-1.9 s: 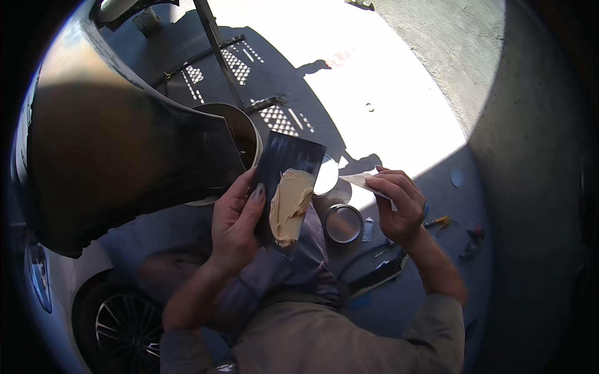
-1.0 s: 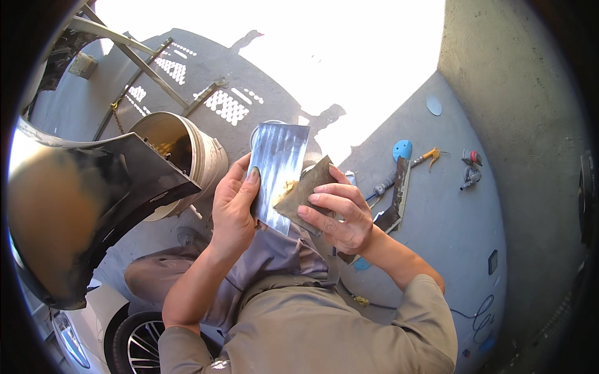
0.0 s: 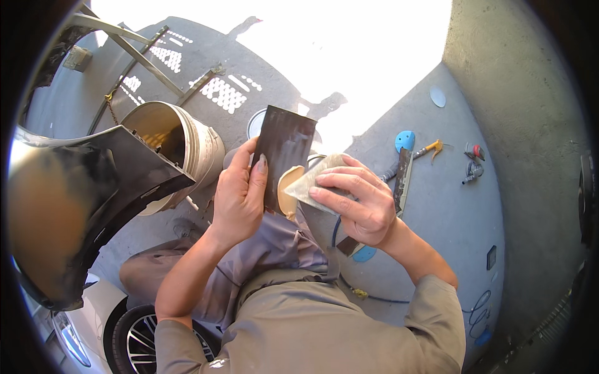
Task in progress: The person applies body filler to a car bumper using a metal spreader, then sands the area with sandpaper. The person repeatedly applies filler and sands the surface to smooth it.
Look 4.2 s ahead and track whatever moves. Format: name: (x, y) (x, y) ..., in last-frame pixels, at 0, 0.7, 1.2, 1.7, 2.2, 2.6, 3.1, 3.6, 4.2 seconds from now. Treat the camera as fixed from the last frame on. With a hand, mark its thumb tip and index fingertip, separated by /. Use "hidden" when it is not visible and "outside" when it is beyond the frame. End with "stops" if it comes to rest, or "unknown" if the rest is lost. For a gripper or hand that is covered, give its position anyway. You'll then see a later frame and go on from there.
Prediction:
medium dark rectangular metal spreader: (283, 157) (264, 148) (263, 149) (244, 131) (283, 164) (302, 154) (301, 153) (305, 150) (283, 146)
small metal filler spreader: (315, 183) (316, 187) (316, 188) (308, 203) (341, 174) (328, 182) (327, 178) (329, 175) (325, 187)
left hand: (255, 154)/(259, 133) (245, 154)/(246, 130) (250, 157)/(248, 130) (228, 148)/(225, 115) (258, 167)/(265, 141) (285, 159)/(289, 139) (278, 157)/(282, 134) (282, 159)/(286, 132) (266, 149)/(268, 127)
right hand: (330, 204)/(312, 191) (333, 204)/(309, 196) (329, 205)/(310, 191) (319, 226)/(301, 216) (343, 195)/(329, 182) (347, 201)/(327, 193) (343, 206)/(323, 194) (341, 204)/(323, 189) (338, 208)/(317, 198)

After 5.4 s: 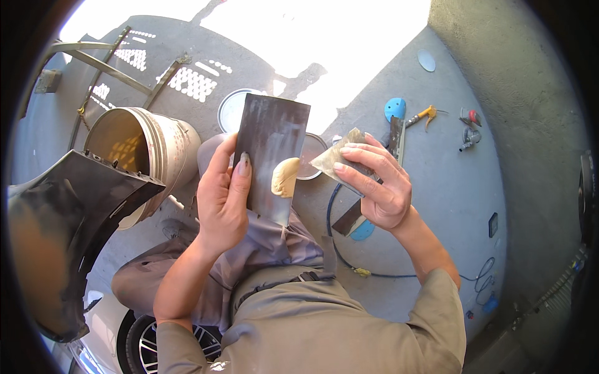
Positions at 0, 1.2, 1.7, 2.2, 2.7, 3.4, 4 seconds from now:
medium dark rectangular metal spreader: (272, 156) (292, 141) (285, 118) (288, 157) (293, 155) (291, 162) (288, 170)
small metal filler spreader: (341, 158) (317, 163) (348, 196) (366, 209) (372, 210) (394, 57) (258, 62)
long wide flexible metal spreader: (351, 220) (351, 220) (351, 220) (351, 220) (400, 206) (271, 119) (66, 102)
left hand: (242, 163)/(250, 133) (269, 162)/(271, 128) (269, 115)/(273, 104) (276, 150)/(279, 141) (277, 145)/(280, 135) (256, 173)/(242, 126) (80, 283)/(45, 277)
right hand: (352, 178)/(332, 168) (328, 191)/(308, 176) (355, 198)/(348, 188) (373, 205)/(371, 206) (377, 204)/(373, 199) (423, 69)/(409, 28) (281, 54)/(255, 20)

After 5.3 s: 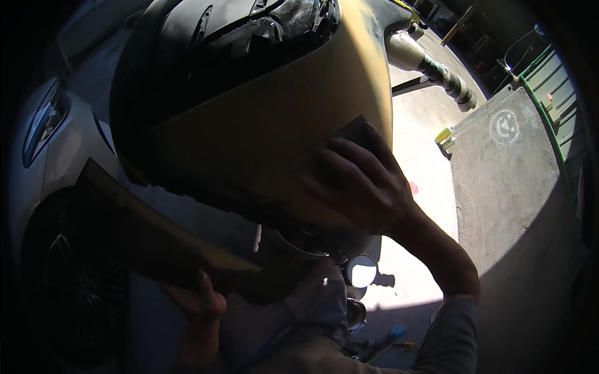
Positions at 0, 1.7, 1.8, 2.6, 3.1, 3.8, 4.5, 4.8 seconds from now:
small metal filler spreader: (342, 150) (344, 123) (348, 136) (370, 164) (411, 266) (359, 152) hidden hidden
long wide flexible metal spreader: (154, 234) (201, 234) (203, 232) (227, 240) (369, 199) (286, 116) (334, 193) (331, 151)
left hand: (191, 276)/(175, 256) (215, 271)/(175, 254) (214, 271)/(175, 254) (227, 279)/(190, 264) (295, 252)/(333, 221) (248, 162)/(269, 117) (297, 246)/(314, 202) (275, 222)/(294, 174)
right hand: (320, 184)/(295, 174) (338, 150)/(314, 139) (341, 172)/(321, 162) (367, 196)/(353, 184) (408, 241)/(415, 227) (353, 121)/(346, 69) (379, 187)/(369, 159) (382, 158)/(374, 120)

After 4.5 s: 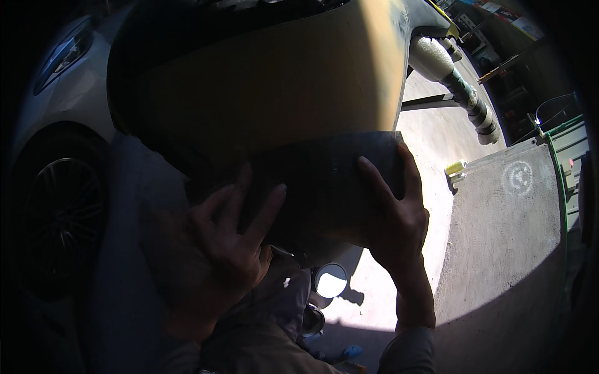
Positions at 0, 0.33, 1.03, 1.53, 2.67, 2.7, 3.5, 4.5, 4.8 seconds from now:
small metal filler spreader: hidden hidden (340, 162) hidden hidden hidden (357, 144) hidden hidden
long wide flexible metal spreader: (309, 189) (318, 140) (290, 96) (311, 198) (304, 109) (304, 116) (300, 82) (313, 212) (321, 192)
left hand: (253, 235)/(281, 192) (229, 201)/(258, 152) (217, 138)/(243, 100) (260, 239)/(282, 205) (207, 169)/(256, 107) (210, 177)/(257, 116) (226, 130)/(253, 85) (253, 263)/(280, 231) (246, 235)/(267, 208)
right hand: (364, 196)/(358, 160) (374, 163)/(370, 112) (352, 117)/(346, 66) (356, 207)/(355, 173) (378, 124)/(378, 79) (374, 131)/(376, 86) (349, 115)/(366, 47) (354, 222)/(360, 191) (373, 195)/(386, 160)

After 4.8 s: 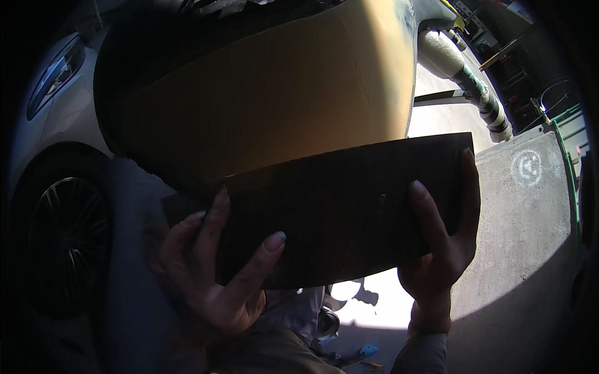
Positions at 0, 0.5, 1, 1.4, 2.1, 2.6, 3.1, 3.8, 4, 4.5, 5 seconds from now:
small metal filler spreader: hidden (362, 167) (364, 226) (366, 219) (369, 203) (362, 163) (362, 226) (367, 283) (408, 326) (418, 318) (481, 293)
long wide flexible metal spreader: (332, 213) (293, 101) (312, 165) (323, 223) (307, 139) (290, 98) (306, 166) (328, 247) (369, 290) (391, 300) (388, 297)
left hand: (257, 259)/(276, 233) (226, 141)/(233, 103) (241, 210)/(252, 173) (249, 266)/(282, 234) (231, 196)/(236, 165) (230, 145)/(235, 103) (242, 214)/(261, 179) (277, 288)/(303, 268) (309, 312)/(332, 297) (382, 300)/(384, 290) (367, 301)/(372, 289)
right hand: (387, 211)/(401, 177) (349, 146)/(385, 54) (357, 192)/(382, 130) (369, 219)/(370, 197) (363, 163)/(389, 105) (347, 145)/(380, 57) (364, 182)/(383, 132) (377, 253)/(377, 232) (420, 314)/(434, 295) (409, 333)/(416, 329) (474, 303)/(475, 296)

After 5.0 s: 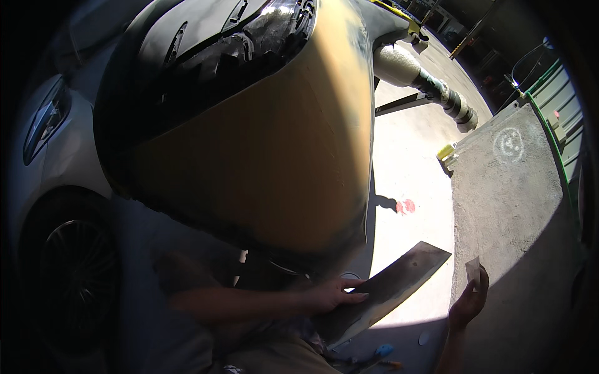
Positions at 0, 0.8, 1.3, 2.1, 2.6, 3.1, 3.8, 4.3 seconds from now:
small metal filler spreader: (474, 272) (300, 85) (342, 165) (380, 309) (416, 152) (296, 76) (357, 193) (449, 299)
long wide flexible metal spreader: (387, 292) (360, 300) (356, 307) (385, 283) (371, 298) (366, 293) (358, 305) (370, 303)
left hand: (367, 298)/(371, 288) (340, 305)/(345, 300) (338, 308)/(344, 303) (359, 292)/(368, 282) (351, 303)/(357, 298) (346, 300)/(353, 294) (339, 306)/(347, 303) (345, 311)/(356, 303)
right hand: (469, 283)/(469, 276) (322, 131)/(289, 115) (345, 201)/(330, 203) (372, 325)/(360, 325) (408, 188)/(396, 177) (310, 124)/(282, 104) (361, 225)/(347, 224) (458, 299)/(464, 284)

